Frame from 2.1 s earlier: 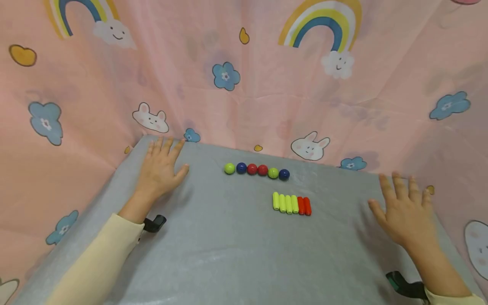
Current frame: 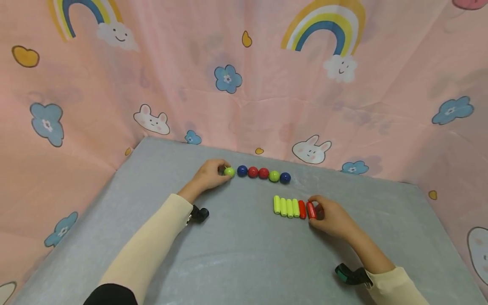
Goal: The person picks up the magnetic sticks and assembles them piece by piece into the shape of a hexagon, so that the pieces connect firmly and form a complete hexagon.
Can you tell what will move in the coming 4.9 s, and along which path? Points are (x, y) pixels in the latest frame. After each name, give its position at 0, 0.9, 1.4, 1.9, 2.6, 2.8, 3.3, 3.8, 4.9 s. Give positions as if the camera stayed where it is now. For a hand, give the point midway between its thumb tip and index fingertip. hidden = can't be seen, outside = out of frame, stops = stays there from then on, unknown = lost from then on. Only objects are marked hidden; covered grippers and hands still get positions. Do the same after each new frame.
green magnetic ball: (230, 172) (225, 201) (227, 210) stops
red magnetic stick: (311, 211) (290, 220) (265, 221) (251, 216) (245, 215) (245, 215) (245, 213) (243, 212) (242, 211)
left hand: (238, 172) (236, 201) (239, 212) (241, 215) (242, 215) (244, 214) (250, 215) stops
right hand: (315, 210) (293, 219) (269, 221) (257, 217) (254, 215) (255, 215) (256, 215) (271, 200) (289, 176)

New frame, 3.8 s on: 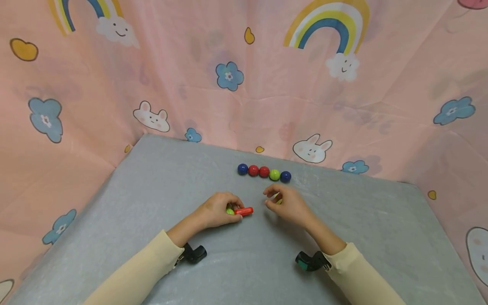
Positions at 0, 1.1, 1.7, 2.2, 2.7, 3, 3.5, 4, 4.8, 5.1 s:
green magnetic ball: (230, 212) (229, 211) (227, 210) (226, 211) (228, 211) hidden hidden hidden (216, 225) (215, 225)
red magnetic stick: (244, 211) (242, 210) (241, 209) (241, 210) (241, 212) (240, 212) (237, 211) (232, 210) (230, 207) (229, 206)
blue magnetic ball: (285, 177) (285, 177) (277, 190) (261, 203) (256, 209) (254, 210) (249, 208) (242, 204) (237, 201) (236, 200)
left hand: (250, 213) (248, 212) (247, 212) (247, 212) (248, 213) (250, 213) (247, 212) (244, 204) (243, 202) (242, 201)
right hand: (271, 198) (289, 175) (282, 190) (265, 204) (260, 209) (259, 210) (272, 207) (298, 204) (304, 207) (307, 207)

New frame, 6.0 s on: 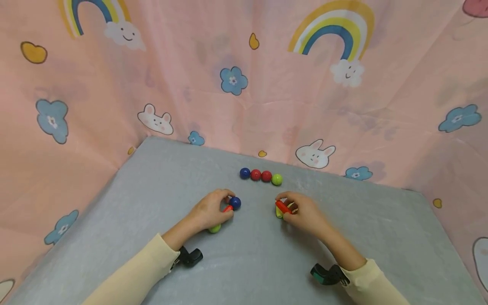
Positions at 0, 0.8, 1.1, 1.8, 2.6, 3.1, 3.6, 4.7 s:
red magnetic stick: (228, 209) (225, 208) (226, 208) (223, 214) (219, 221) stops
blue magnetic ball: (235, 203) (232, 202) (232, 203) (231, 202) (228, 200) (224, 201) stops
red magnetic stick: (283, 208) (253, 211) (248, 210) (245, 207) (242, 204) (237, 204) stops
green magnetic ball: (277, 180) (277, 180) (277, 180) (277, 180) (277, 180) (277, 179) (277, 180) (254, 204)
right hand: (286, 207) (258, 211) (255, 210) (255, 207) (271, 194) (283, 179) (283, 179) (260, 203)

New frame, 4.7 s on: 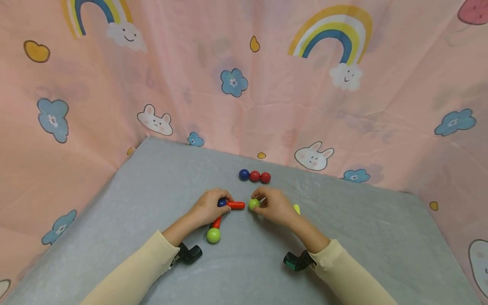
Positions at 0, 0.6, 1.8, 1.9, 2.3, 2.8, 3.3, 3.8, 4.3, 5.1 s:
green magnetic ball: (213, 236) (214, 235) (213, 235) (213, 235) (215, 236) (219, 240) (228, 246) stops
red magnetic stick: (217, 222) (218, 221) (217, 223) (217, 223) (218, 223) (217, 224) (220, 230) (220, 233) stops
blue magnetic ball: (223, 202) (223, 203) (227, 202) (227, 202) (225, 201) (221, 208) (216, 215) (211, 222) stops
red magnetic stick: (236, 205) (237, 206) (238, 206) (238, 206) (237, 204) (231, 202) (227, 205) hidden hidden hidden
green magnetic ball: (254, 205) (252, 206) (253, 207) (253, 207) (250, 203) (243, 199) (237, 198) (234, 199) stops
yellow-green magnetic stick: (297, 209) (297, 209) (297, 209) (297, 209) (297, 212) (299, 211) (297, 206) (276, 203) (256, 206) (246, 203)
right hand: (259, 204) (256, 206) (291, 205) (295, 207) (301, 212) (302, 211) (300, 206) (279, 202) (264, 208) (257, 205)

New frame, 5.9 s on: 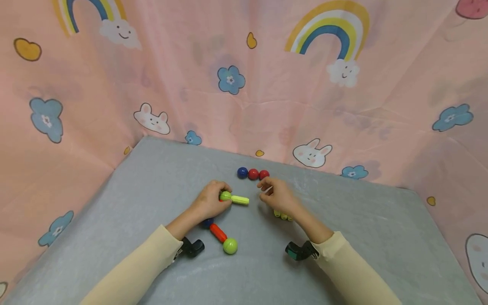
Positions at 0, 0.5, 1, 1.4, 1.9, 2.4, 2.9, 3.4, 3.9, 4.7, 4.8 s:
green magnetic ball: (230, 246) (231, 246) (230, 247) (231, 246) (231, 246) (231, 246) (230, 247) (234, 249) (237, 247) (241, 247) (242, 247)
red magnetic stick: (218, 233) (217, 235) (217, 235) (218, 235) (218, 234) (217, 234) (217, 235) (219, 238) (220, 242) (224, 242) (225, 243)
blue magnetic ball: (207, 223) (204, 225) (205, 226) (204, 225) (205, 225) (205, 225) (205, 225) (204, 230) (204, 235) (207, 237) (208, 239)
green magnetic ball: (226, 197) (222, 198) (222, 198) (222, 197) (223, 198) (224, 198) (223, 198) (219, 200) (213, 202) (215, 202) hidden
yellow-green magnetic stick: (240, 200) (236, 201) (236, 199) (236, 199) (237, 198) (237, 199) (236, 199) (233, 200) (226, 201) stops
red magnetic ball: (264, 175) (263, 176) (264, 178) (260, 188) (251, 201) (251, 202) (251, 201) (246, 200) (241, 198) stops
yellow-green magnetic stick: (290, 217) (290, 217) (290, 217) (290, 217) (290, 217) (290, 217) (290, 217) (289, 209) (290, 208) (279, 203) (271, 201)
left hand: (238, 196) (235, 199) (236, 197) (237, 197) (238, 197) (238, 198) (238, 199) (234, 201) stops
right hand: (266, 192) (271, 177) (271, 176) (267, 188) (258, 201) (258, 201) (281, 200) (294, 209) (295, 207) (285, 200) (278, 200)

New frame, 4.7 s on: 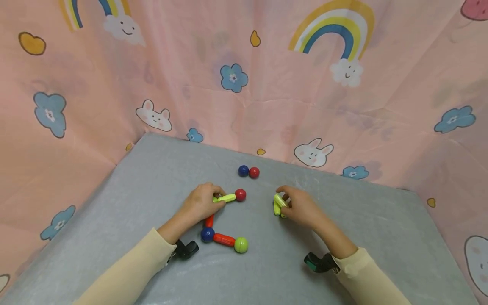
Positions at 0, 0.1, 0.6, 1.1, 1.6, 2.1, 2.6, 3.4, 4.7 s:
green magnetic ball: (241, 245) (242, 245) (248, 244) (248, 245) (253, 243) (253, 240) (251, 235) (254, 236) (261, 233)
red magnetic stick: (224, 240) (225, 240) (230, 243) (231, 243) (235, 242) (236, 242) (234, 241) (238, 242) (247, 243)
blue magnetic ball: (207, 235) (209, 236) (212, 241) (213, 241) (217, 242) (218, 244) (218, 247) (222, 249) (232, 253)
red magnetic stick: (209, 220) (209, 221) (212, 224) (212, 224) (215, 224) (214, 225) (210, 230) (212, 234) (220, 239)
green magnetic ball: (216, 200) hidden hidden hidden hidden hidden (204, 218) (204, 221) (208, 226)
yellow-green magnetic stick: (226, 198) (226, 198) (225, 200) (225, 200) (232, 197) (227, 196) (218, 197) hidden (214, 215)
red magnetic ball: (240, 195) (240, 195) (237, 195) (238, 195) (239, 194) (233, 193) (224, 193) (221, 194) (222, 197)
yellow-green magnetic stick: (281, 202) (273, 199) (252, 202) (250, 202) (251, 200) (247, 199) (238, 196) stops
red magnetic ball: (254, 173) (254, 173) (254, 173) (254, 173) (254, 173) (254, 173) (254, 172) (255, 181) (251, 198)
left hand: (232, 200) (231, 200) (230, 203) (236, 202) (249, 195) (244, 193) (235, 193) stops
right hand: (286, 199) (279, 199) (259, 202) (257, 202) (260, 202) (264, 192) (263, 174) (261, 181) (279, 200)

